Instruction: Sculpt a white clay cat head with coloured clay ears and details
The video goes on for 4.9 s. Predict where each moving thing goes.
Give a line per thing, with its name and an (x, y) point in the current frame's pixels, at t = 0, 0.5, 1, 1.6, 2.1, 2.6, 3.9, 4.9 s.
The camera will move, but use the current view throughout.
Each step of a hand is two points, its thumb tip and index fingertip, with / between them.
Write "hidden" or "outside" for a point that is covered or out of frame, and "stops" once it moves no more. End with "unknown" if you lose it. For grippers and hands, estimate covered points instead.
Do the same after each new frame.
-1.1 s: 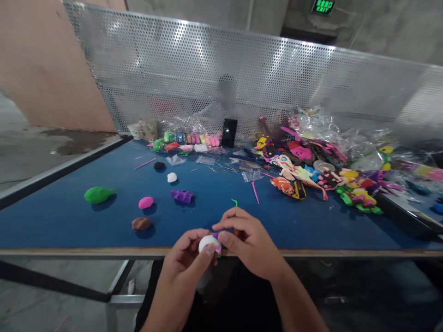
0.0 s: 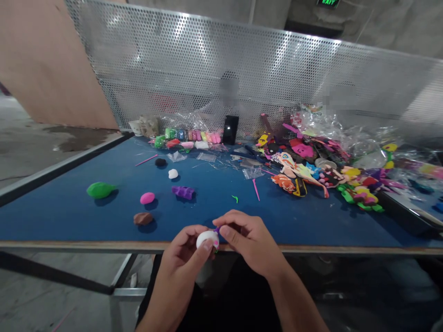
white clay cat head lump: (208, 241) (207, 238) (207, 238) (221, 241) (223, 238) (223, 232) (221, 248) (229, 251)
small purple clay piece: (216, 231) (232, 213) stops
left hand: (212, 237)/(210, 234) (206, 237)/(205, 231) (203, 235)/(203, 227) (221, 244)/(221, 230) (222, 242)/(222, 237) (215, 234)/(214, 229) (221, 245)/(224, 229) (232, 261)/(234, 245)
right hand: (219, 228)/(212, 226) (238, 207)/(233, 205) (240, 215)/(232, 209) (226, 249)/(216, 217) (231, 235)/(220, 220) (225, 245)/(219, 215) (232, 251)/(223, 252) (231, 247)/(229, 253)

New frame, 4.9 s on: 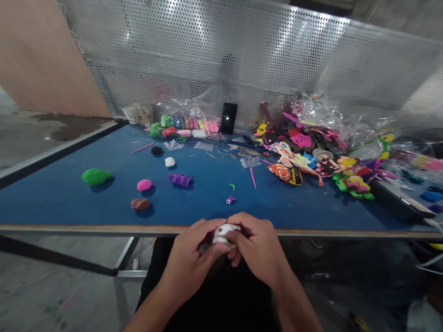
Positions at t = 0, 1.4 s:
white clay cat head lump: (224, 233) (218, 225)
left hand: (227, 243)/(229, 228) (197, 215)/(204, 226)
right hand: (226, 229)/(224, 235) (240, 216)/(235, 218)

